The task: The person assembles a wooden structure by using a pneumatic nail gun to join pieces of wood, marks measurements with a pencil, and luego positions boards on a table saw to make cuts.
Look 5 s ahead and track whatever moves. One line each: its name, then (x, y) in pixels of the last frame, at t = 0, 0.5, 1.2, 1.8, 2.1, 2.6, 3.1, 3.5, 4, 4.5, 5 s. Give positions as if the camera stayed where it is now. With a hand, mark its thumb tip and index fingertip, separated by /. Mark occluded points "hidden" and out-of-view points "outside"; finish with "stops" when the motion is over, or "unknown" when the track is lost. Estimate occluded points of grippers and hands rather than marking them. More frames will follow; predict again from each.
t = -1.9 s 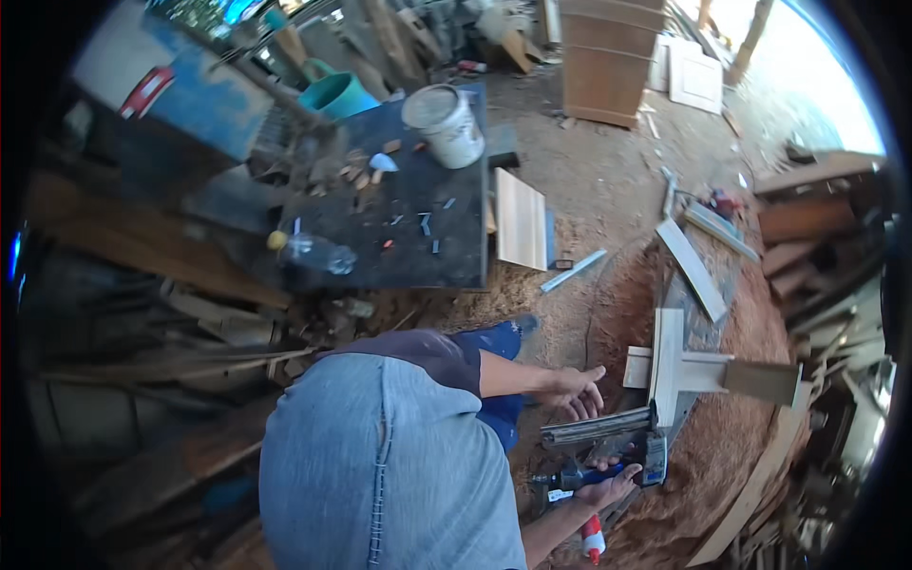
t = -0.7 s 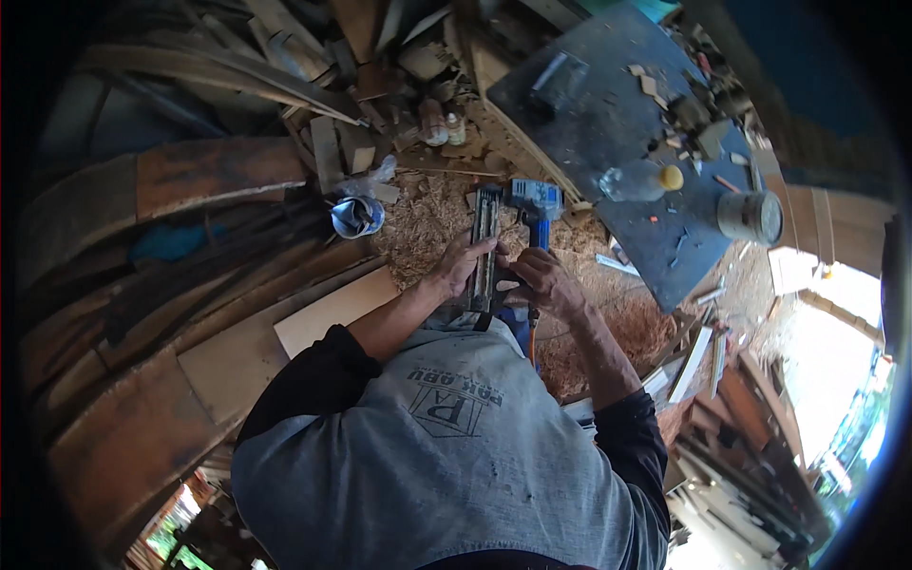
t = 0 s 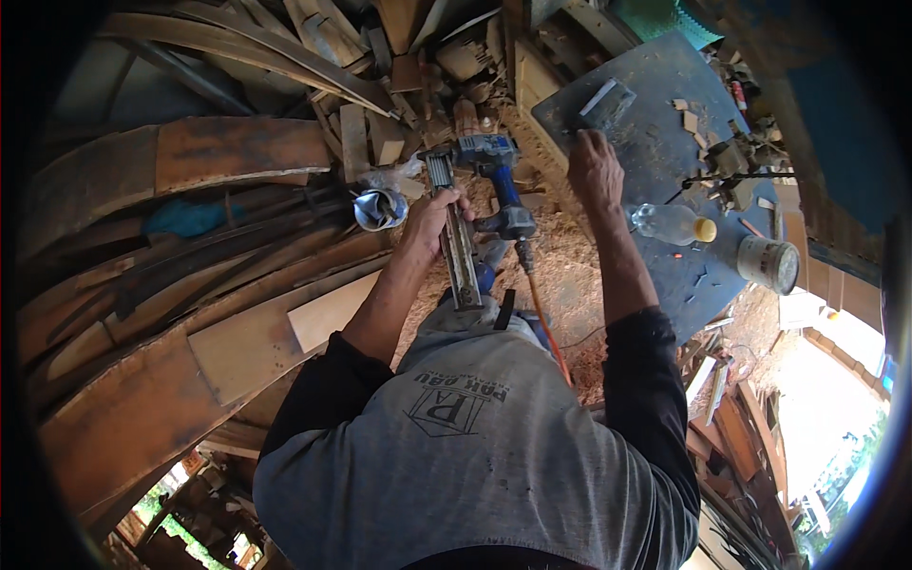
blue pneumatic nail gun: (482, 192) (480, 204) (463, 219) (466, 230) (477, 219) (488, 221) (486, 203) (481, 195) (501, 168) (518, 161) (515, 150)
left hand: (455, 188)/(465, 192) (451, 200)/(460, 199) (441, 211)/(448, 212) (447, 213)/(450, 217) (461, 205)/(464, 206) (470, 203)/(475, 210) (474, 189)/(499, 191) (457, 190)/(479, 186) (464, 202)/(482, 196) (474, 195)/(492, 189) (475, 194)/(492, 187)
right hand: (576, 150)/(576, 132) (572, 149)/(579, 143) (586, 136)/(596, 141) (594, 152)/(595, 153) (590, 162)/(598, 167) (566, 180)/(565, 185) (480, 202)/(486, 186) (485, 185)/(489, 182) (464, 184)/(468, 177) (476, 183)/(478, 178) (473, 172)/(478, 171)

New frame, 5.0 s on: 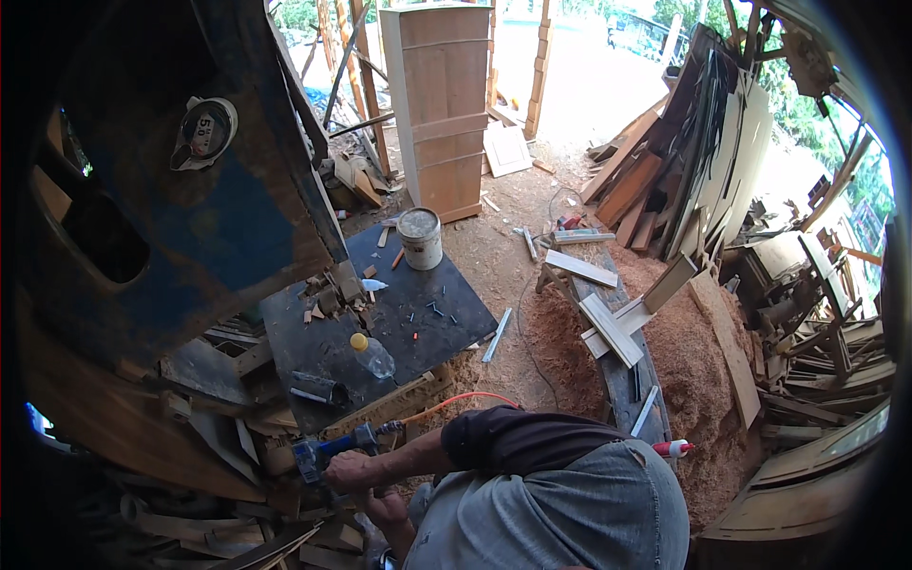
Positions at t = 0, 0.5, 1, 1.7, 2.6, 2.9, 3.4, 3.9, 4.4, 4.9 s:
blue pneumatic nail gun: (331, 453) (325, 450) (328, 459) (335, 432) (325, 457) (328, 457) (404, 460) (493, 403) (585, 420) (558, 434)
left hand: (360, 489)/(359, 475) (354, 484)/(352, 469) (379, 487)/(371, 475) (376, 471)/(358, 456) (339, 492)/(341, 470) (333, 497)/(334, 474) (386, 465)/(395, 451) (496, 417)/(507, 415) (575, 416)/(579, 426) (536, 362)/(532, 362)
right hand: (340, 487)/(342, 483) (343, 488)/(341, 481) (348, 493)/(343, 492) (343, 476)/(332, 463) (426, 494)/(394, 474) (366, 511)/(334, 494) (386, 512)/(368, 497) (507, 412)/(521, 394) (604, 419)/(598, 421) (555, 432)/(569, 421)

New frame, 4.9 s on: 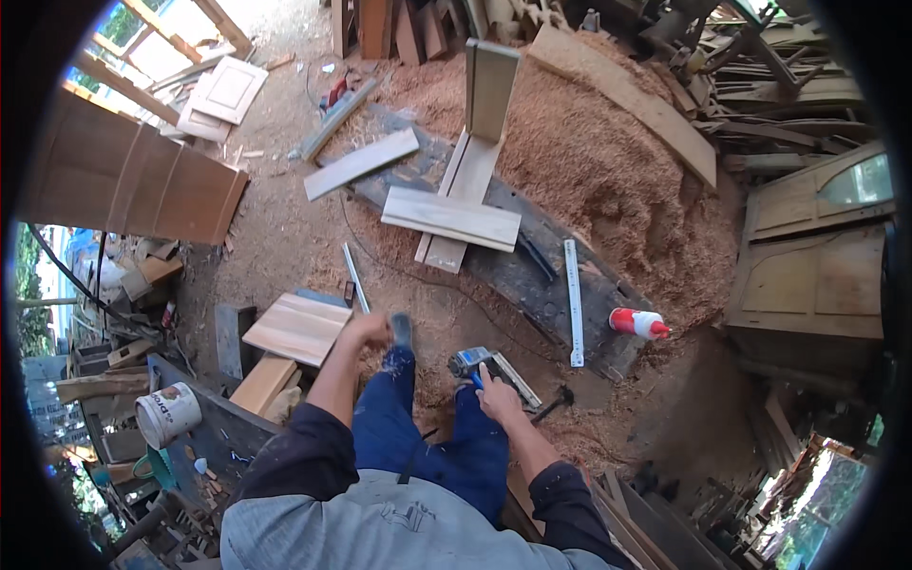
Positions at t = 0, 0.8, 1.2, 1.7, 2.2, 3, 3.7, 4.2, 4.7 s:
blue pneumatic nail gun: (489, 373) (478, 301) (475, 302) stops
grooved light wooden board: (450, 218) (457, 214) (461, 201) (457, 224) (495, 224) (475, 297) (462, 298) stops
left hand: (391, 339)/(388, 340) (404, 212)/(432, 196) (410, 190)/(411, 186) (433, 255)/(444, 224) (424, 260)/(422, 228) (433, 269)/(431, 254) stops
right hand: (478, 393)/(486, 364) (472, 317)/(472, 312) (456, 325)/(458, 318) (460, 258)/(471, 238) (463, 260)/(469, 251) (470, 277)/(472, 268) stops

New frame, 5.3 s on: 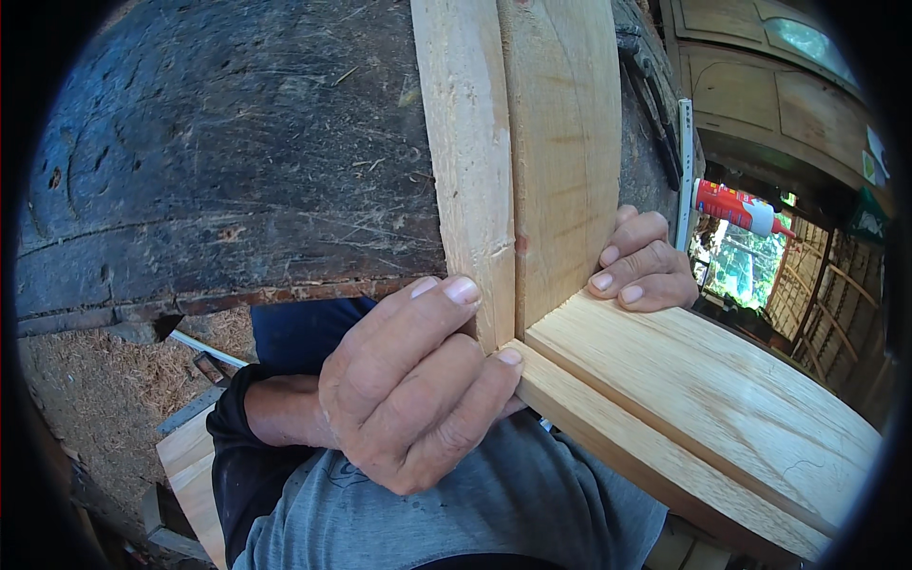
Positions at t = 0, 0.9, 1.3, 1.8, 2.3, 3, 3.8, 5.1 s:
blue pneumatic nail gun: (423, 243) (423, 243) (423, 243) (423, 243) (411, 223) (405, 279) (382, 324) (388, 333)
grooved light wooden board: (694, 413) (826, 278) (657, 312) (677, 310) (648, 357) (511, 275) (642, 379) (596, 349)
left hand: (521, 374)/(510, 344) (698, 395)/(689, 327) (715, 432)/(742, 387) (678, 394)/(692, 334) (692, 430)/(719, 385) unknown
right hand: (649, 336)/(618, 297) (588, 236)/(596, 200) (583, 269)/(592, 218) (650, 318)/(652, 323) (415, 261)/(416, 244) (447, 257)/(405, 269) (419, 285)/(397, 305) (416, 291)/(399, 315)

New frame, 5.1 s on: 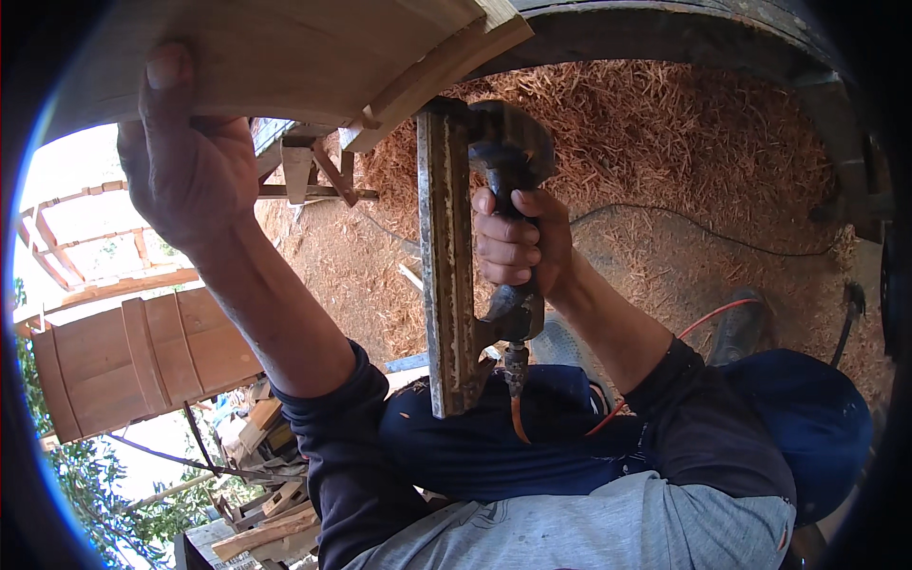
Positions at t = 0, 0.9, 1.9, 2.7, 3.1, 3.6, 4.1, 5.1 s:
blue pneumatic nail gun: (482, 228) (515, 203) (594, 182) stops
grooved light wooden board: (264, 54) (224, 30) (148, 101) (139, 196) (145, 206) (141, 202) (140, 206) (150, 191)
left hand: (151, 72)/(166, 29) (179, 59)/(177, 38) (203, 163)/(209, 100) (107, 192)/(144, 137) (111, 197)/(147, 157) (114, 197)/(148, 154) (114, 196)/(148, 160) (132, 191)/(166, 146)
right hand: (523, 191)/(476, 197) (552, 174)/(505, 176) (457, 115)/(472, 38) (384, 209)/(367, 122) (389, 195)/(363, 123) (382, 192)/(346, 128) (384, 194)/(342, 135) (364, 185)/(340, 83)

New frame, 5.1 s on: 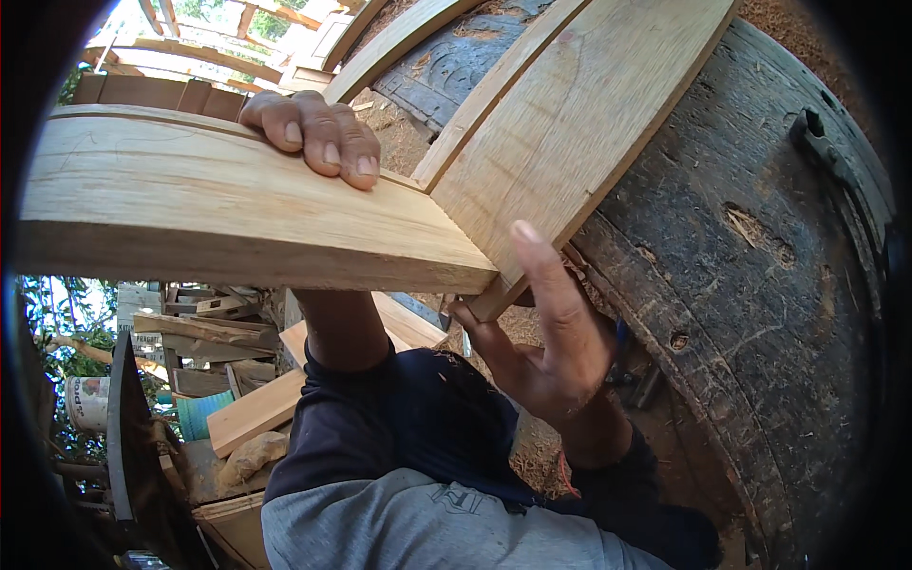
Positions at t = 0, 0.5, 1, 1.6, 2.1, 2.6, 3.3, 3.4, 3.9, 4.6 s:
blue pneumatic nail gun: (630, 368) (630, 368) (630, 368) (630, 368) (630, 368) (642, 335) (594, 378) (581, 394) (558, 421) (561, 425)
grooved light wooden board: (249, 199) (337, 174) (406, 120) (332, 100) (309, 119) (300, 130) (254, 68) (268, 70) (275, 102) (277, 80)
left hand: (224, 177)/(285, 137) (319, 188)/(382, 163) (333, 155)/(397, 116) (289, 169)/(381, 116) (261, 158)/(308, 102) (252, 217)/(323, 72) (275, 71)/(221, 25) (284, 71)/(210, 32) (308, 62)/(157, 74) (198, 75)/(206, 44)
right hand: (471, 303)/(524, 224) (463, 305)/(486, 243) (482, 290)/(503, 233) (486, 311)/(591, 247) (572, 309)/(595, 309) (611, 338)/(636, 327) (612, 334)/(597, 308) (605, 339)/(582, 311) (557, 333)/(525, 311) (554, 339)/(525, 316)

